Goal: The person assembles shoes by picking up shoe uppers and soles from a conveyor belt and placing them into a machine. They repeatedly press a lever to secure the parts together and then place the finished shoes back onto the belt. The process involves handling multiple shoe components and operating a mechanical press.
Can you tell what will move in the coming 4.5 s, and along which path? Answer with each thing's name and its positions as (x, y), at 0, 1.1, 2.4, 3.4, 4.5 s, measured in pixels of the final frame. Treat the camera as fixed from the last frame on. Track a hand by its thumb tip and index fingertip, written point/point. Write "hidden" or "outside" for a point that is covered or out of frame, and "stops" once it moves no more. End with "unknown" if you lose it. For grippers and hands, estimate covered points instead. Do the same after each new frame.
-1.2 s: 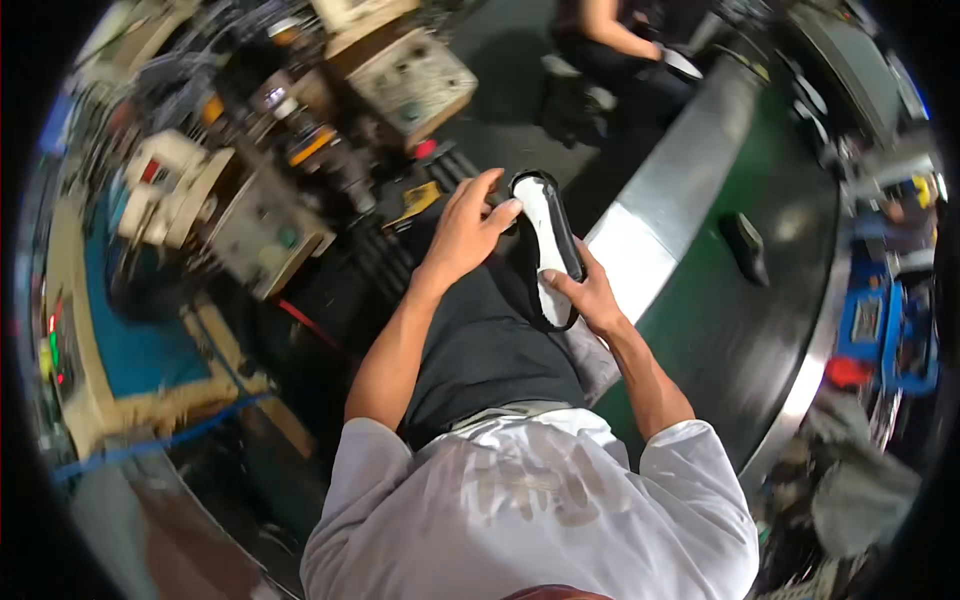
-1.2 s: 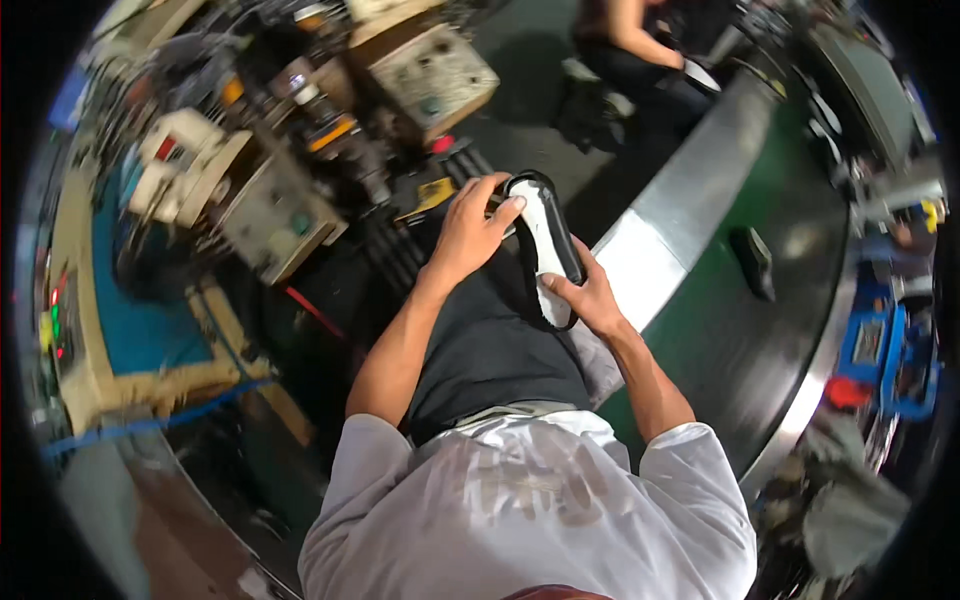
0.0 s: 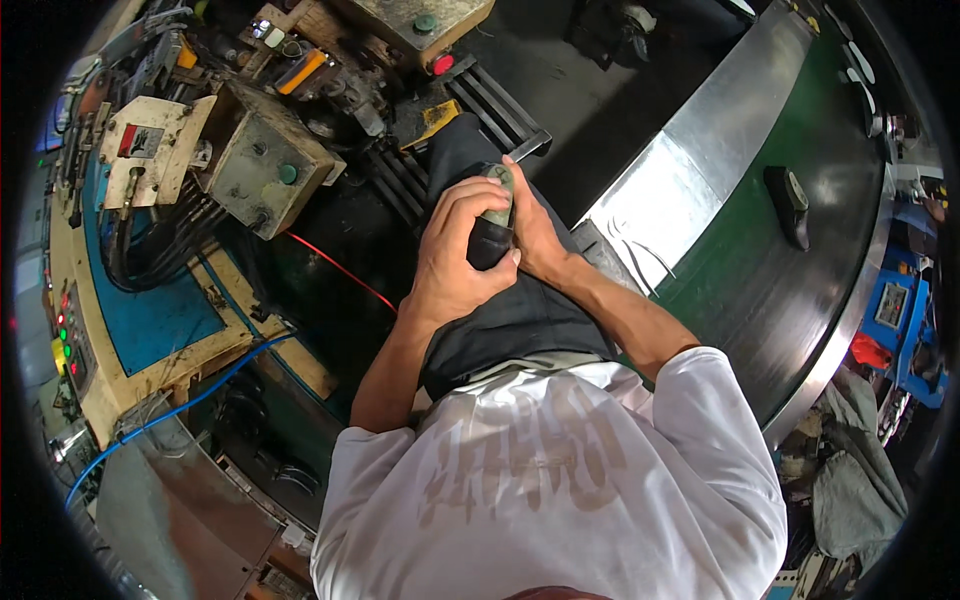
black shoe with white insole on a last: (489, 217) (425, 125) (239, 38) (195, 8) (203, 9)
left hand: (507, 249)/(506, 203) (285, 181)/(283, 168) (158, 224)/(155, 222) (155, 236)/(153, 230) (158, 228)/(157, 220)
right hand: (489, 229)/(502, 160) (482, 208)/(452, 157) (297, 80)/(260, 52) (215, 44)/(197, 23) (425, 164)/(425, 144)

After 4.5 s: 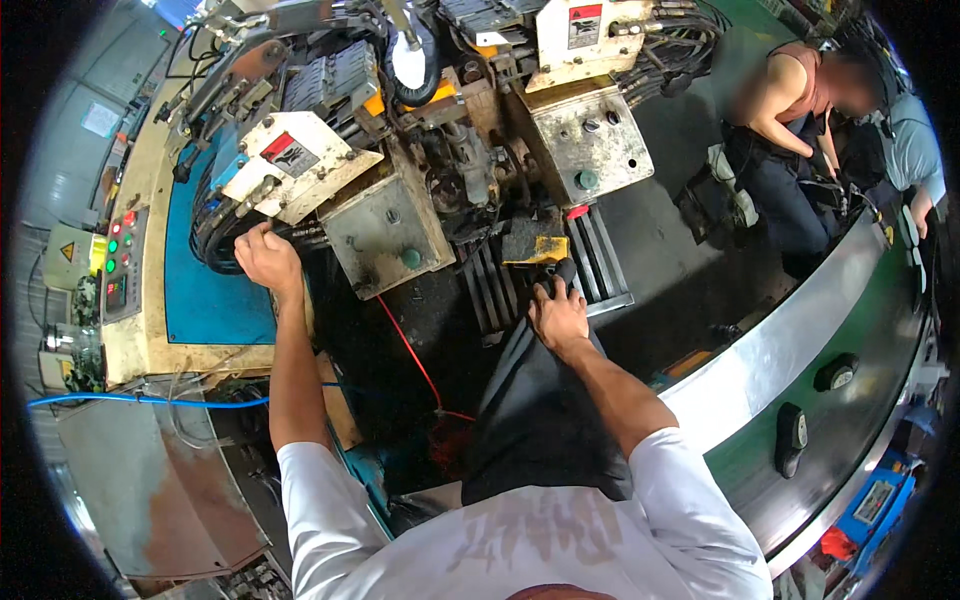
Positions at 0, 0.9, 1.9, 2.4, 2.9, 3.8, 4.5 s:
black shoe with white insole on a last: (411, 57) (411, 57) (411, 57) (411, 57) (411, 57) (439, 160) (291, 441)
left hand: (265, 234)/(267, 224) (270, 230)/(273, 222) (269, 229)/(272, 223) (273, 229)/(275, 222) (334, 232)/(336, 219) (426, 168)/(423, 142) (332, 457)/(294, 446)
right hand: (533, 307)/(539, 286) (542, 305)/(546, 284) (543, 304)/(548, 283) (543, 304)/(547, 285) (552, 301)/(555, 282) (558, 300)/(565, 278) (570, 290)/(572, 269)

